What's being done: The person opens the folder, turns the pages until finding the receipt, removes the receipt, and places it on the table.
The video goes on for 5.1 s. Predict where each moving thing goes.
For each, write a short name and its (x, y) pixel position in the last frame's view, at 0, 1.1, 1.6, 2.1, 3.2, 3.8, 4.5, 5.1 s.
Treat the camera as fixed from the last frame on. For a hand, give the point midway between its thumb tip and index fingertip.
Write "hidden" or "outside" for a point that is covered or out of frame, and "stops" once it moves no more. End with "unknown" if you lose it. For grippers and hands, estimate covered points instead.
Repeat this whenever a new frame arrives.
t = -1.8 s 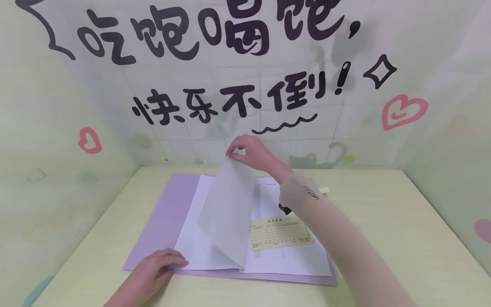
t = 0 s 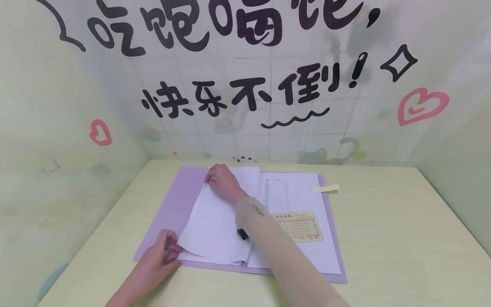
right hand: (201, 182) (203, 193) (204, 195) (203, 194) (219, 179) (253, 174) (291, 191) (301, 208)

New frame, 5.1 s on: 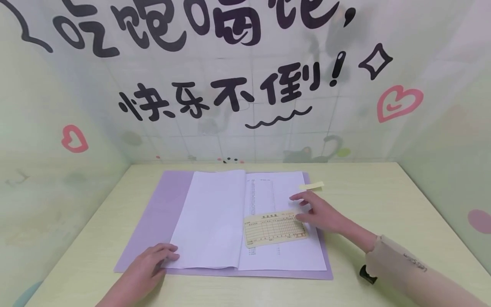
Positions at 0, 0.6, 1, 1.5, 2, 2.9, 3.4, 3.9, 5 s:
pale yellow receipt: (275, 229) (275, 229) (275, 229) (276, 229) (276, 228) (280, 225) (287, 222) (300, 214) (333, 202)
right hand: (287, 208) (289, 219) (289, 221) (289, 223) (290, 217) (297, 212) (304, 206) (318, 200) (353, 191)

